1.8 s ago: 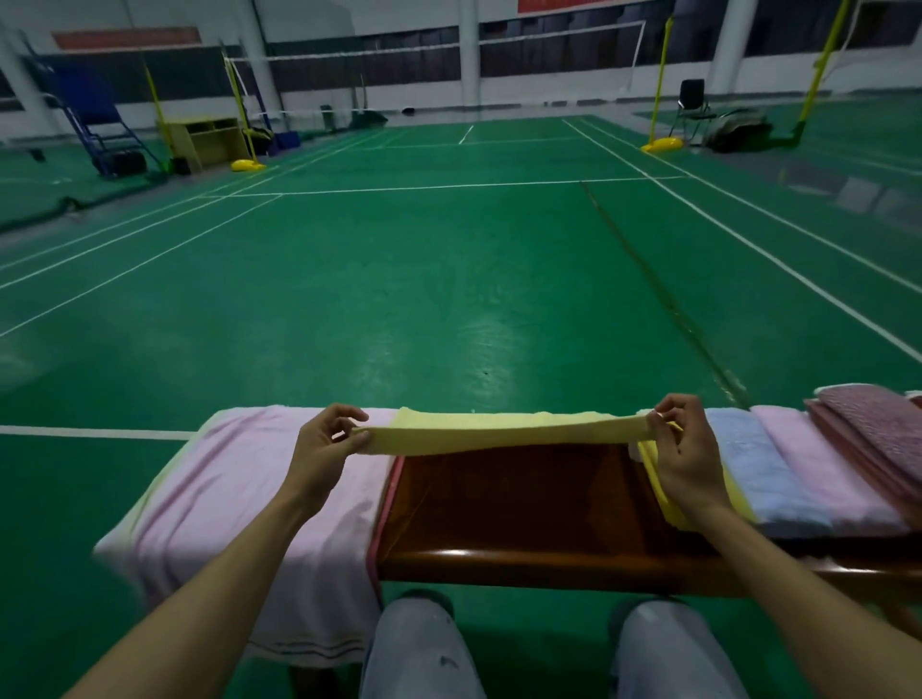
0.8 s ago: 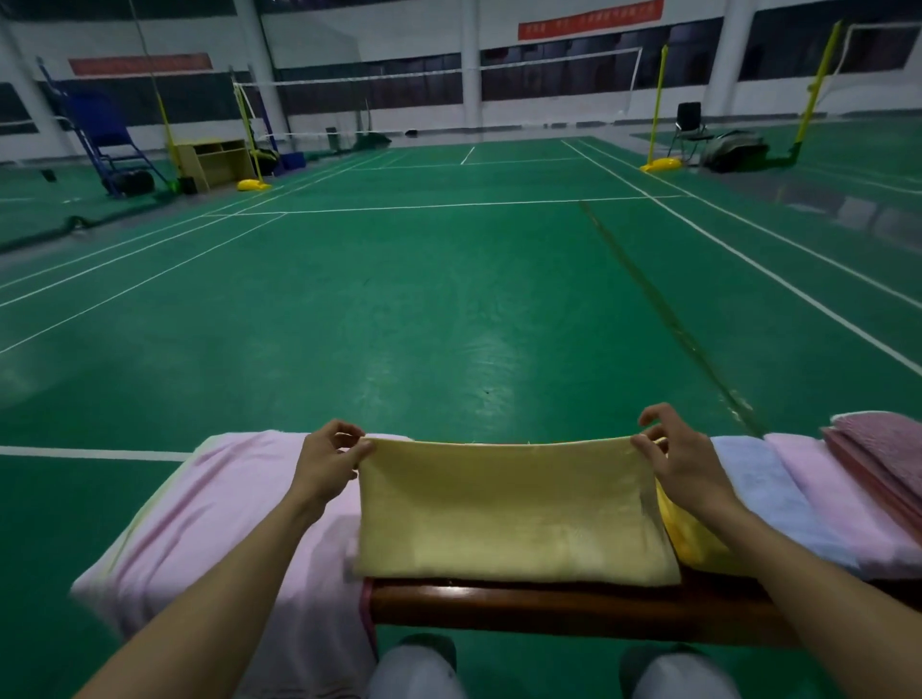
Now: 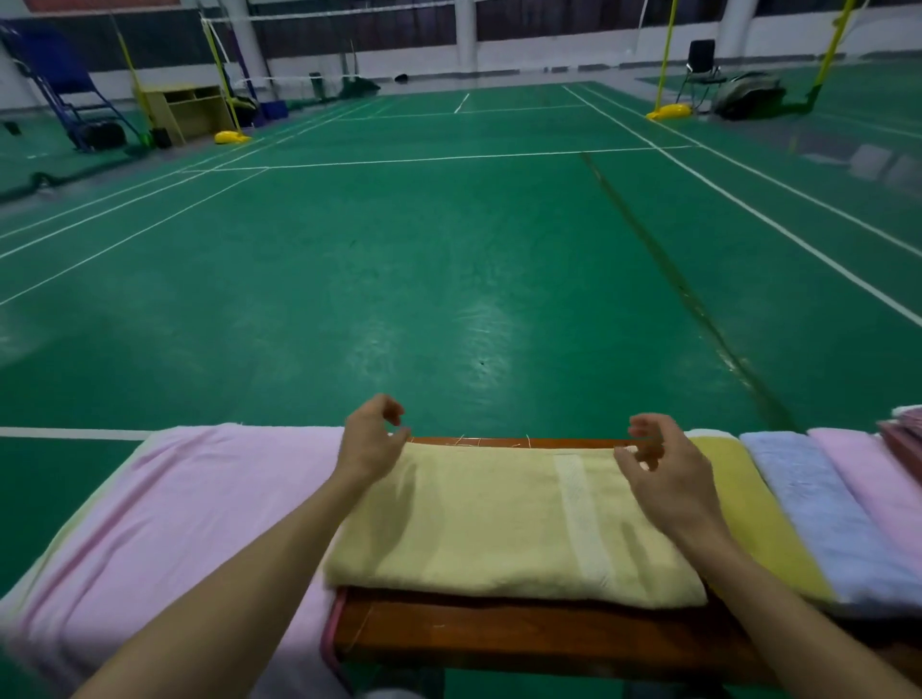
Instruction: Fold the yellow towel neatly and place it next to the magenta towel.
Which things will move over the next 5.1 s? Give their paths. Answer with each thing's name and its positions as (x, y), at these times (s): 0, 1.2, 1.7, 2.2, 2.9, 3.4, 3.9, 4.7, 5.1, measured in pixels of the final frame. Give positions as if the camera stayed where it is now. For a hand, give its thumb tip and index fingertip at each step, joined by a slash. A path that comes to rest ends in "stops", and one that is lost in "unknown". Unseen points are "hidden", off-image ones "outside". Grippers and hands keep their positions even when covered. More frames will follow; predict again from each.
pale yellow towel: (516, 522) (498, 495) (522, 527) (460, 508) (420, 505) (413, 526) (509, 541) (540, 543) (542, 540)
left hand: (405, 427)/(400, 413) (663, 428)/(643, 420) (578, 447)/(583, 403) (469, 438)/(458, 407) (382, 444)/(378, 407) (445, 483)/(464, 456) (499, 538)/(480, 478) (516, 574)/(507, 462) (517, 573)/(508, 464)
right hand: (617, 447)/(629, 420) (653, 510)/(687, 485) (680, 537)/(704, 517) (475, 532)/(493, 511) (336, 542)/(358, 508) (430, 504)/(458, 470) (527, 547)/(517, 465) (547, 584)/(572, 464) (541, 584)/(567, 466)

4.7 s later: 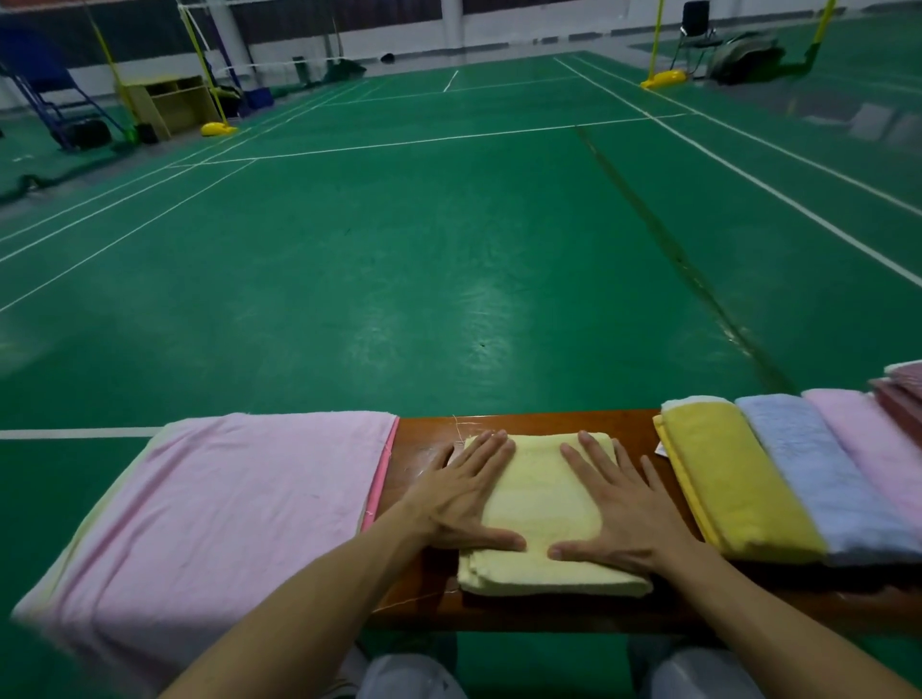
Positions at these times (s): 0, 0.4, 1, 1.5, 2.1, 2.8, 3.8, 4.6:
pale yellow towel: (545, 512) (546, 508) (546, 509) (543, 493) (546, 514) (538, 535) (533, 537) (706, 465)
left hand: (522, 542)/(510, 437) (524, 540)/(511, 439) (498, 413)/(486, 424) (497, 405)/(488, 407) (488, 489)/(480, 459) (543, 484)/(542, 446) (487, 556)/(486, 492) (645, 427)/(654, 410)
right hand: (551, 548)/(572, 435) (546, 548)/(567, 437) (573, 413)/(595, 405) (586, 399)/(605, 405) (601, 481)/(626, 451) (522, 513)/(548, 468) (564, 568)/(566, 487) (756, 521)/(777, 459)

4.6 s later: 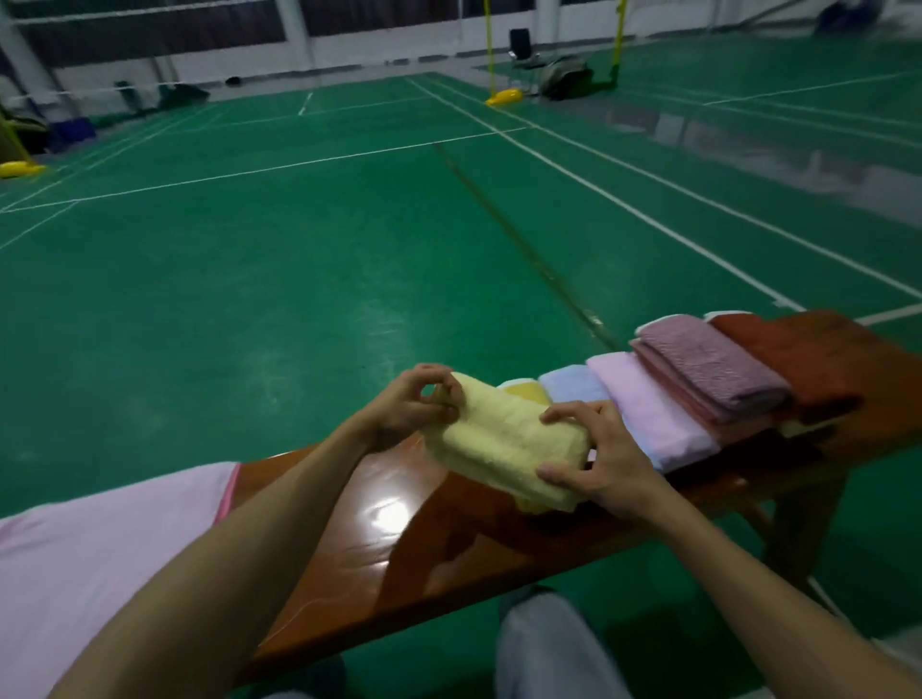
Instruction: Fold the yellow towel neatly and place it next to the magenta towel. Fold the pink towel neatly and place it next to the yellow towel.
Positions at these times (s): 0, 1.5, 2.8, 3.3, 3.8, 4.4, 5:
pale yellow towel: (504, 440) (647, 390) (623, 380) stops
pink towel with stripes: (94, 569) (94, 569) (94, 569) (94, 569) (94, 569) (94, 569) (8, 651)
left hand: (455, 419)/(456, 403) (657, 388)/(645, 341) (509, 425)/(492, 378) (226, 556)/(205, 505) (174, 562)/(176, 523) (166, 568)/(168, 532) (144, 575)/(153, 534)
right hand: (531, 478)/(539, 423) (629, 394)/(679, 355) (529, 410)/(558, 376) (247, 564)/(280, 531) (174, 606)/(205, 556) (155, 600)/(186, 543) (149, 592)/(185, 531)

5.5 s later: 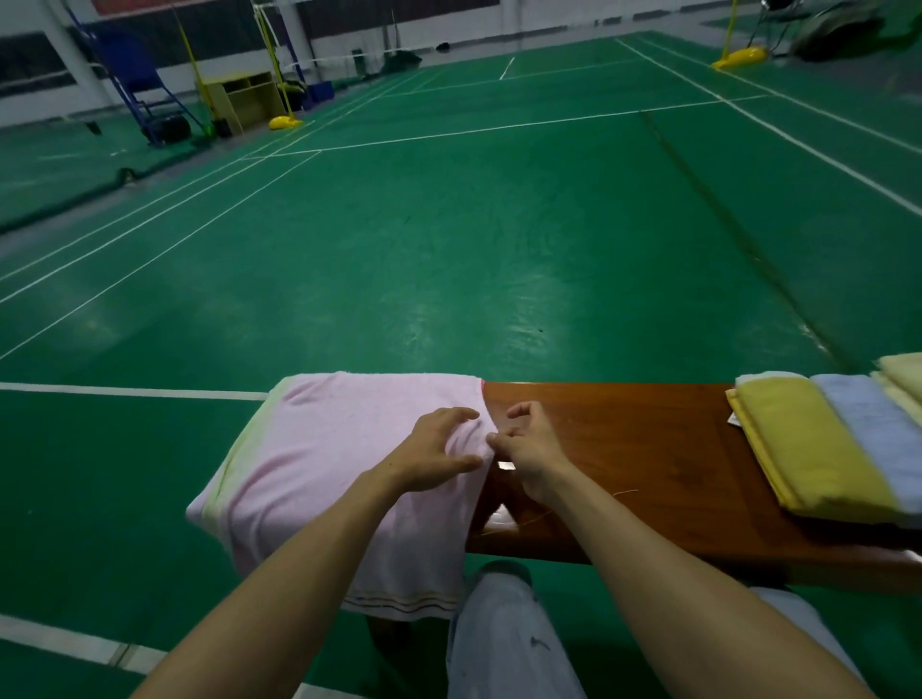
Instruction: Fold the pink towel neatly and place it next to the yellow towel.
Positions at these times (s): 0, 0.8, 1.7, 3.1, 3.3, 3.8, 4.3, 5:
pink towel with stripes: (360, 461) (525, 459) (551, 488) (554, 497) (549, 495) (537, 494) (536, 488) (547, 487)
left hand: (484, 453)/(477, 408) (705, 473)/(686, 427) (668, 456)/(644, 455) (459, 433)/(456, 439) (438, 428)/(437, 432) (447, 429)/(429, 426) (444, 417)/(448, 416) (447, 421)/(436, 411)
right hand: (489, 444)/(502, 419) (711, 448)/(733, 430) (650, 447)/(675, 447) (579, 422)/(586, 405) (557, 414)/(558, 387) (564, 406)/(562, 379) (593, 500)/(598, 406) (599, 445)/(616, 394)

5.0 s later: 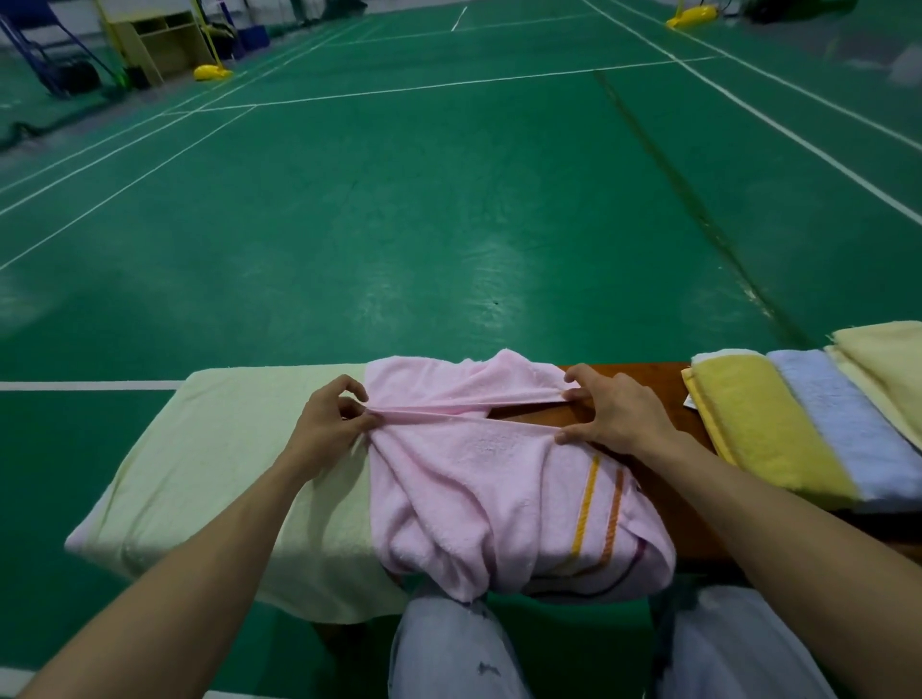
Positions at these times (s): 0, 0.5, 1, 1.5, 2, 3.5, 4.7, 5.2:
left hand: (379, 418)/(365, 407) (378, 414)/(376, 402) (365, 410)/(368, 403) (360, 406)/(361, 403) (354, 403)/(361, 398) (351, 410)/(350, 397) stops
right hand: (545, 437)/(565, 379) (555, 461)/(558, 384) (548, 442)/(563, 381) (565, 448)/(563, 388) (563, 420)/(571, 392) (572, 447)/(554, 389) (575, 455)/(553, 383) (606, 435)/(571, 391)

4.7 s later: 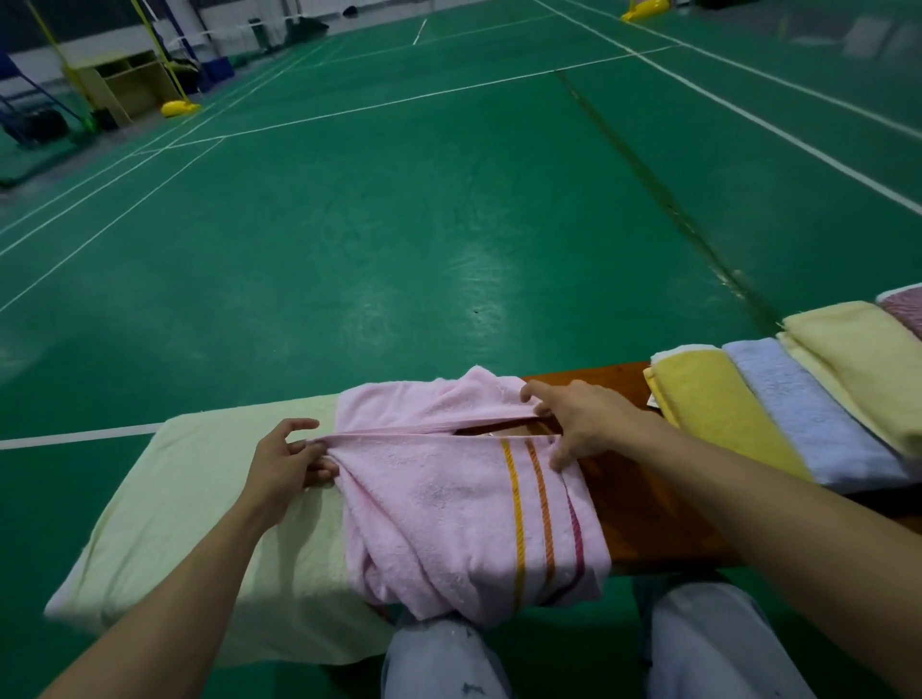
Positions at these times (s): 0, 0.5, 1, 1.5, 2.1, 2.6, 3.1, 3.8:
pink towel with stripes: (464, 493) (466, 493) (465, 496) (466, 491) (469, 490) (470, 494) (492, 508) (529, 482)
left hand: (319, 446)/(320, 428) (317, 446)/(319, 427) (346, 446)/(325, 426) (318, 448)/(315, 434) (337, 447)/(324, 432) (323, 440)/(319, 426) (324, 412)/(320, 394) (363, 358)/(357, 341)
right hand: (545, 465)/(519, 396) (574, 442)/(538, 401) (556, 430)/(539, 398) (553, 439)/(539, 386) (563, 426)/(555, 397) (583, 407)/(578, 387) (627, 372)/(635, 340) (692, 320)/(714, 274)

